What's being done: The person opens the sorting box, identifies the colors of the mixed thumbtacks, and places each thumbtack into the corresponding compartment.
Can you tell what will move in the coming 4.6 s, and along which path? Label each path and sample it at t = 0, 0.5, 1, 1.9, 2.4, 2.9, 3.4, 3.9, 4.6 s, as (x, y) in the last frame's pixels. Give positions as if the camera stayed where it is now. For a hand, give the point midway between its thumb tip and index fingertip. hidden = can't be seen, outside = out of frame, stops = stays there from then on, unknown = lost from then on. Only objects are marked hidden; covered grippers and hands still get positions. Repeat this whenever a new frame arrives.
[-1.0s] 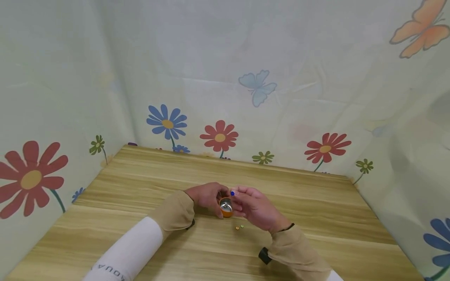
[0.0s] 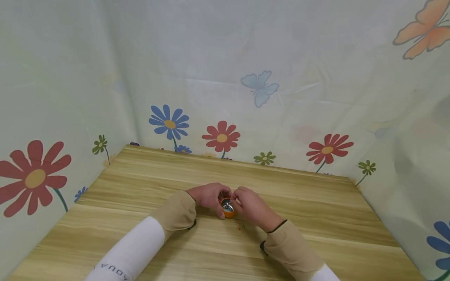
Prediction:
right hand: (235, 201) (234, 202) (237, 201) (237, 202) (236, 203) (236, 205) (239, 216) (243, 223) (244, 223)

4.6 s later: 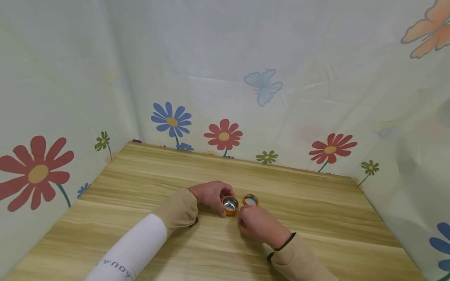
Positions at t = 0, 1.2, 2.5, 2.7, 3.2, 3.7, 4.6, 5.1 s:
orange thumbtack: hidden hidden hidden hidden (240, 198) (248, 191) (253, 195) (253, 196)
right hand: (245, 222) (246, 222) (240, 223) (238, 217) (243, 199) (252, 194) (254, 195) (254, 197)

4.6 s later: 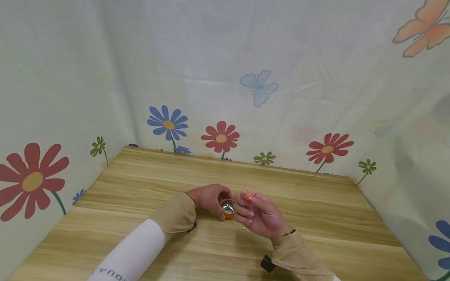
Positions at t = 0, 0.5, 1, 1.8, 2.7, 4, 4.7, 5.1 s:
orange thumbtack: (250, 197) (250, 198) (249, 198) (248, 198) (234, 194) hidden hidden hidden
right hand: (251, 198) (251, 200) (250, 198) (250, 198) (239, 196) (230, 204) stops

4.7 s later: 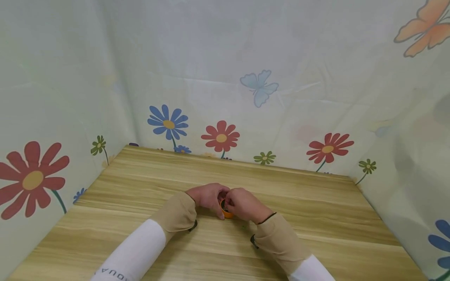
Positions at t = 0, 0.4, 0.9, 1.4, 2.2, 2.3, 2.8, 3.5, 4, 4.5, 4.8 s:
right hand: (231, 204) (231, 205) (232, 204) (230, 205) (238, 209) (241, 210) (248, 220) (248, 221) (246, 220) (239, 211) (237, 208)

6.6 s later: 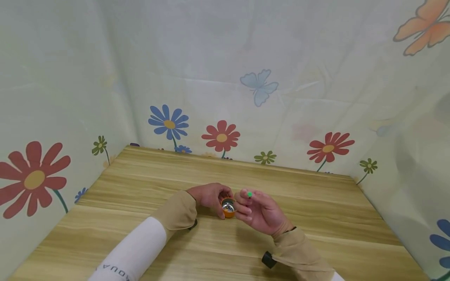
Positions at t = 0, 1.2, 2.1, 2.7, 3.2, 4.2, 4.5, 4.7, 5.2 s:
right hand: (251, 195) (253, 195) (237, 196) (236, 201) (238, 203) (238, 203) (236, 204) (236, 200) (249, 197)

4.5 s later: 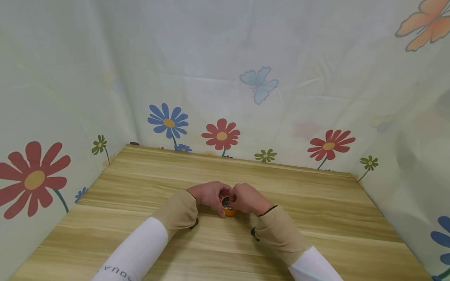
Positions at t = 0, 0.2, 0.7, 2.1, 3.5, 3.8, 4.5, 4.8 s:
orange round tin lid: hidden hidden (248, 200) (247, 200) (249, 199) (249, 196) (237, 197) (234, 199)
right hand: (236, 203) (236, 198) (249, 196) (248, 199) (248, 198) (246, 195) (239, 195) (237, 197)

